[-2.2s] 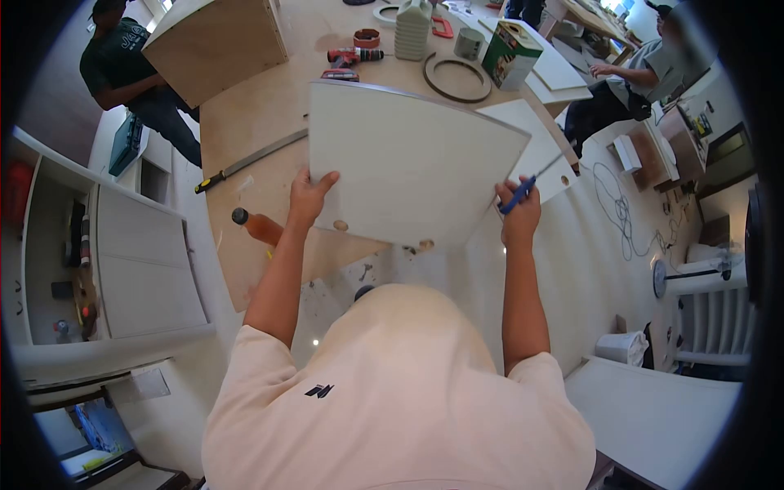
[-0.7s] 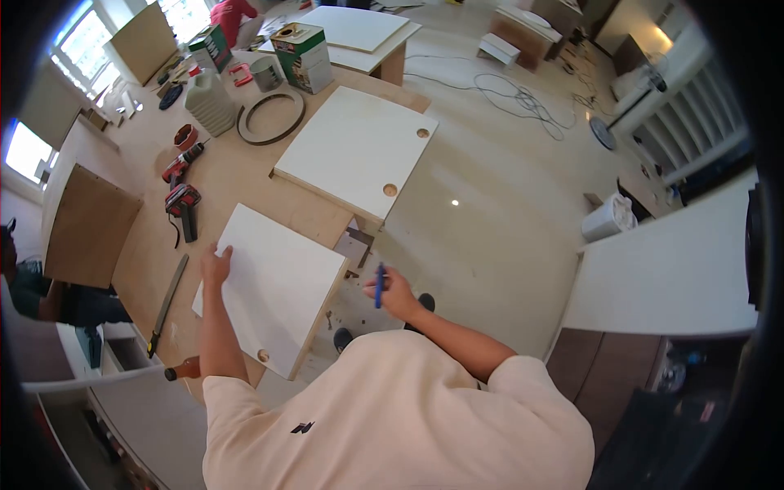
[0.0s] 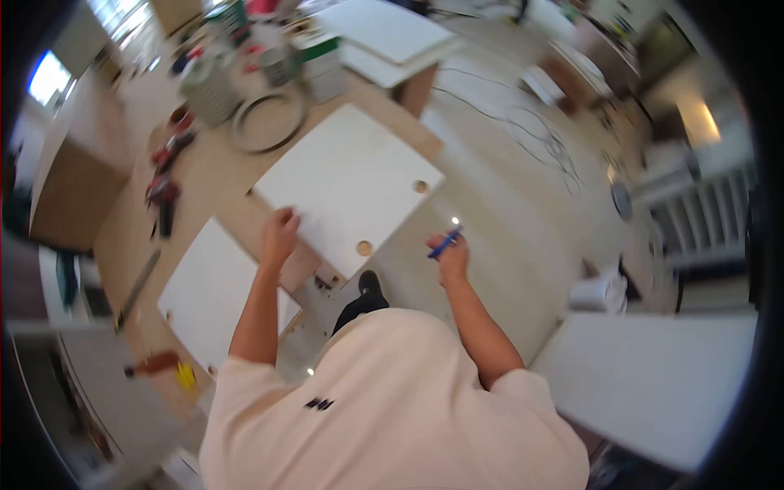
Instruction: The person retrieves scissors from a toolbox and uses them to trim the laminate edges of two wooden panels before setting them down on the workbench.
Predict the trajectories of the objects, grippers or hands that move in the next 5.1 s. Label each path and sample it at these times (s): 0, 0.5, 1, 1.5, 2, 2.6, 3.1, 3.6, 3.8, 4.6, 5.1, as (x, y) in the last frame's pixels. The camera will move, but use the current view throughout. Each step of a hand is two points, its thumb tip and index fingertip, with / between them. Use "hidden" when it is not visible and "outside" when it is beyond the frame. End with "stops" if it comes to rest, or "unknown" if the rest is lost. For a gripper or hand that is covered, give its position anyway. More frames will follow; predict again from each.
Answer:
blue-handled scissors: (452, 236) (457, 214) (443, 202) (456, 190) (485, 196) (482, 178) (334, 207) (279, 262) (277, 256) (335, 293) (377, 322)
white and woodgrain laminated panel: (220, 298) (220, 298) (220, 298) (220, 298) (220, 307) (220, 306) (230, 301) (223, 303) (221, 305) (180, 295) (194, 314)
left hand: (299, 217)/(294, 212) (389, 237)/(388, 230) (395, 288)/(393, 283) (361, 278)/(355, 273) (214, 218)/(208, 216) (203, 223)/(197, 223) (206, 367)/(199, 373) (204, 355)/(206, 358) (197, 355)/(201, 355) (140, 298)/(135, 292) (164, 304)/(144, 278)
right hand: (437, 235)/(447, 231) (445, 208)/(443, 211) (433, 198)/(429, 201) (446, 187)/(440, 187) (474, 191)/(472, 194) (468, 179)/(469, 177) (329, 233)/(328, 217) (284, 284)/(282, 264) (277, 283)/(282, 262) (321, 319)/(328, 296) (366, 348)/(368, 325)

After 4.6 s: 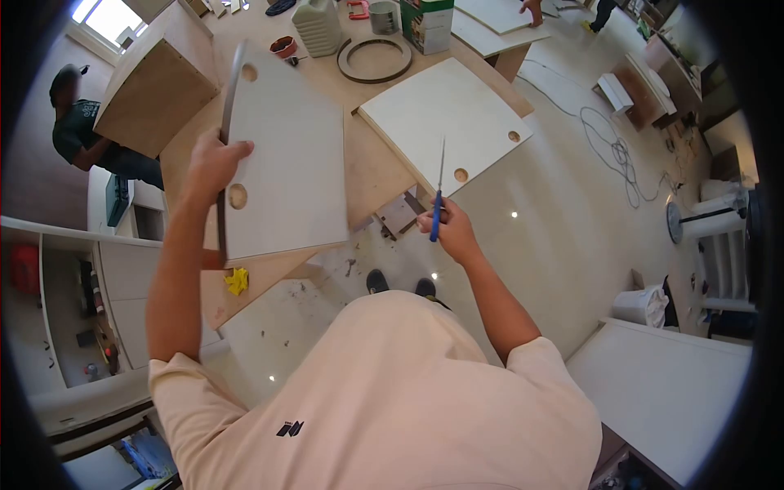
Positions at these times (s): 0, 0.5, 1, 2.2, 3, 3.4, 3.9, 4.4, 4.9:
blue-handled scissors: (439, 197) (470, 236) (434, 268) (380, 272) (381, 271) (390, 275) (403, 231) (367, 170) (362, 172)
white and woodgrain laminated panel: (284, 162) (304, 183) (324, 183) (318, 218) (320, 217) (320, 220) (310, 211) (287, 186) (288, 185)
left hand: (249, 143)/(238, 143) (279, 149)/(261, 124) (262, 178)/(259, 146) (289, 200)/(274, 169) (290, 202)/(276, 171) (286, 201)/(278, 170) (237, 201)/(236, 175) (219, 187)/(211, 166) (223, 183)/(218, 160)
right hand: (422, 217)/(429, 202) (456, 258)/(459, 240) (425, 289)/(427, 277) (365, 277)/(371, 279) (365, 278)/(371, 286) (372, 285)/(382, 282) (376, 249)/(398, 225) (351, 198)/(363, 174) (349, 198)/(358, 176)

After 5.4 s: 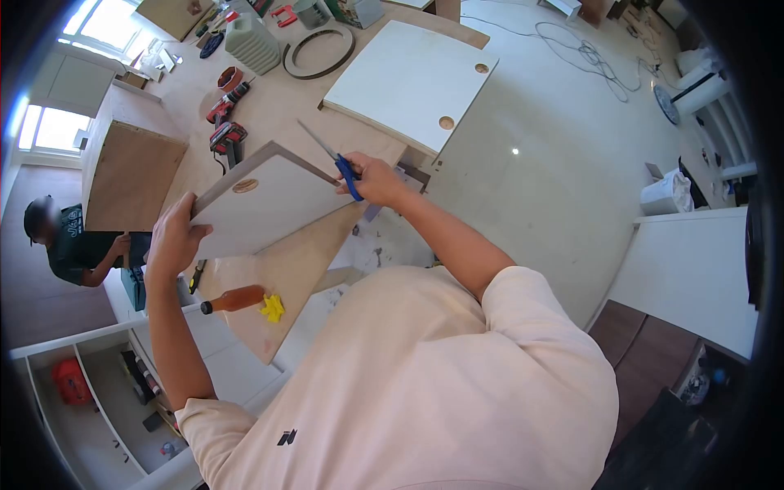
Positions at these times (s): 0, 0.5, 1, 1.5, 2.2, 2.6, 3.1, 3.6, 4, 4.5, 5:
blue-handled scissors: (339, 160) (329, 122) (296, 122) (357, 181) (353, 91) (374, 70) (368, 132) (367, 129) (370, 133) (372, 132) (380, 133)
white and woodgrain laminated panel: (267, 203) (254, 211) (237, 230) (243, 242) (229, 227) (234, 175) (273, 195) (273, 202) (270, 206) (276, 204) (279, 203)
left hand: (205, 230)/(194, 205) (195, 232)/(180, 216) (150, 251)/(147, 251) (155, 271)/(164, 277) (170, 309)/(157, 286) (227, 269)/(212, 244) (258, 250)/(246, 241) (176, 485)/outside unknown
right hand: (341, 188)/(343, 165) (315, 163)/(321, 135) (275, 173)/(288, 137) (338, 178)/(346, 192) (326, 126)/(340, 106) (347, 124)/(363, 77) (351, 167)/(353, 134) (354, 167)/(356, 130) (350, 169)/(356, 134) (352, 170)/(359, 133) (362, 171)/(377, 137)

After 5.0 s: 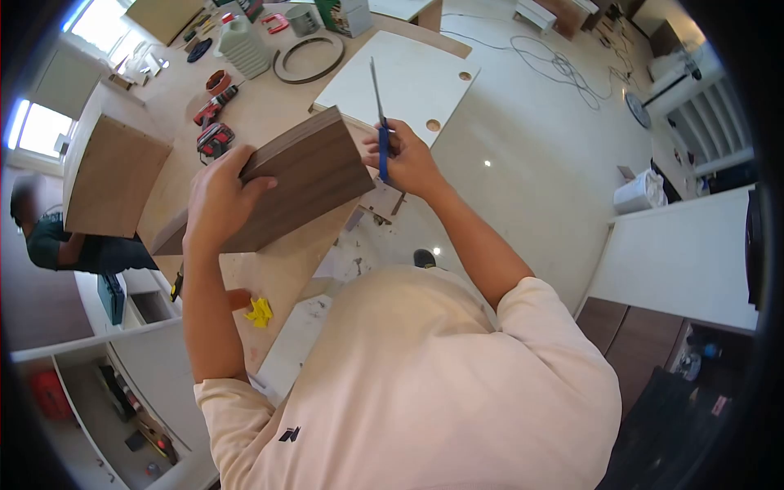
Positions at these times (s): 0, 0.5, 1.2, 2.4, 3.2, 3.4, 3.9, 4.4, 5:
blue-handled scissors: (382, 125) (406, 248) (393, 247) (413, 239) (344, 125) (344, 123) (335, 130) (335, 131) (342, 139)
white and woodgrain laminated panel: (288, 184) (306, 198) (305, 195) (306, 193) (271, 179) (259, 192) (251, 203) (253, 201) (263, 203)
left hand: (270, 184)/(251, 156) (277, 198)/(263, 173) (280, 189)/(260, 159) (264, 197)/(255, 162) (217, 204)/(202, 180) (216, 206)/(203, 179) (162, 277)/(136, 280) (214, 257)/(200, 252) (222, 261)/(210, 255)
right hand: (366, 160)/(378, 130) (396, 259)/(403, 263) (381, 257)/(387, 265) (398, 260)/(414, 250) (328, 163)/(338, 126) (325, 160)/(335, 126) (320, 169)/(325, 138) (322, 167)/(324, 138) (330, 176)/(335, 145)

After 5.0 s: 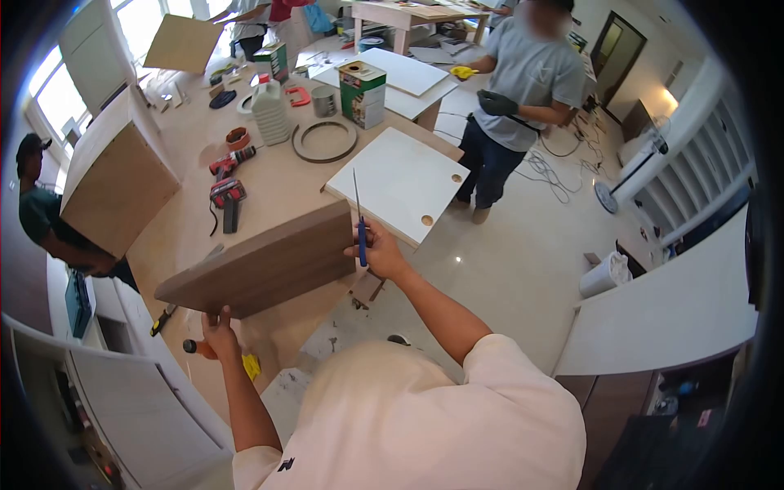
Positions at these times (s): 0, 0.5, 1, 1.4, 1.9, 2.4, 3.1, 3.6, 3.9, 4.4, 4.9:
blue-handled scissors: (361, 222) (383, 201) (468, 213) (511, 273) (542, 292) (534, 287) (505, 270) (470, 294) (448, 308) (444, 307) (438, 306)
white and woodgrain laminated panel: (277, 263) (308, 274) (324, 297) (329, 296) (310, 290) (303, 293) (296, 296) stops
bottle of orange liquid with black cap: (203, 349) (203, 349) (203, 349) (203, 349) (203, 349) (203, 349) (203, 349) (211, 347) (183, 348) stops
crumpled yellow cloth: (251, 366) (251, 366) (251, 366) (251, 366) (251, 366) (251, 366) (251, 366) (251, 366) (251, 366) (251, 366) (218, 378)
left hand: (227, 308)/(215, 300) (253, 322)/(251, 307) (288, 357)/(290, 345) (345, 352)/(342, 341) (333, 326)/(327, 319) (330, 330)/(329, 324) (362, 330)/(362, 330) (228, 339)/(205, 355) (197, 342)/(180, 352) (196, 348)/(182, 358) (218, 381)/(205, 383)
right hand: (347, 251)/(354, 225) (367, 232)/(380, 208) (455, 230)/(458, 210) (507, 289)/(510, 276) (539, 308)/(544, 300) (535, 303)/(538, 298) (508, 300)/(510, 294) (465, 318)/(470, 311) (452, 327)/(458, 320) (449, 333)/(456, 324) (440, 325)/(447, 314)

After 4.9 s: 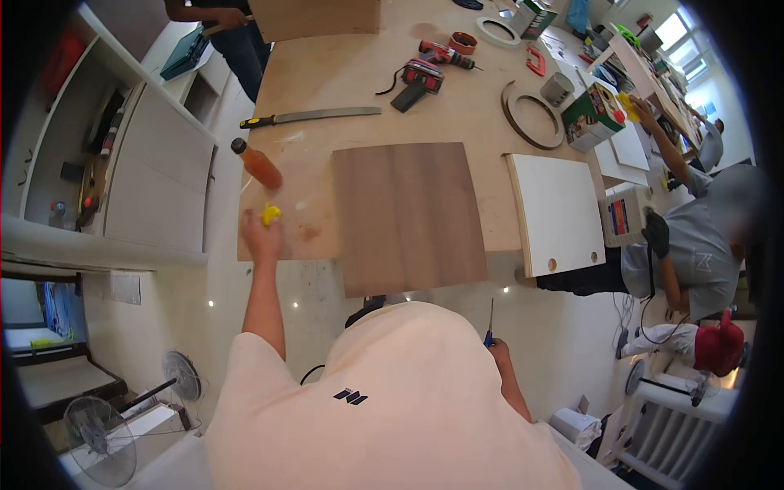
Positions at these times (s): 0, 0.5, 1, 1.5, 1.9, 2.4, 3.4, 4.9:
blue-handled scissors: (490, 331) (504, 285) (487, 275) (472, 269) (513, 302) (575, 291) (578, 283) (556, 331)
white and woodgrain laminated panel: (409, 217) (406, 216) (388, 216) (368, 210) (361, 208) (333, 187) stops
white panel with hinge holes: (556, 212) (556, 212) (556, 212) (556, 212) (556, 212) (556, 212) (558, 220) (642, 284)
left hand: (269, 218)/(255, 209) (356, 272)/(353, 268) (332, 266)/(332, 260) (310, 264)/(312, 261) (341, 248)/(328, 242) (530, 259)/(519, 262) (550, 166)/(538, 157) (627, 218)/(633, 204)
right hand: (478, 346)/(488, 343) (490, 290)/(502, 280) (467, 280)/(478, 274) (450, 277)/(462, 269) (497, 303)/(511, 299) (570, 283)/(568, 286) (569, 273)/(570, 278) (552, 330)/(545, 328)

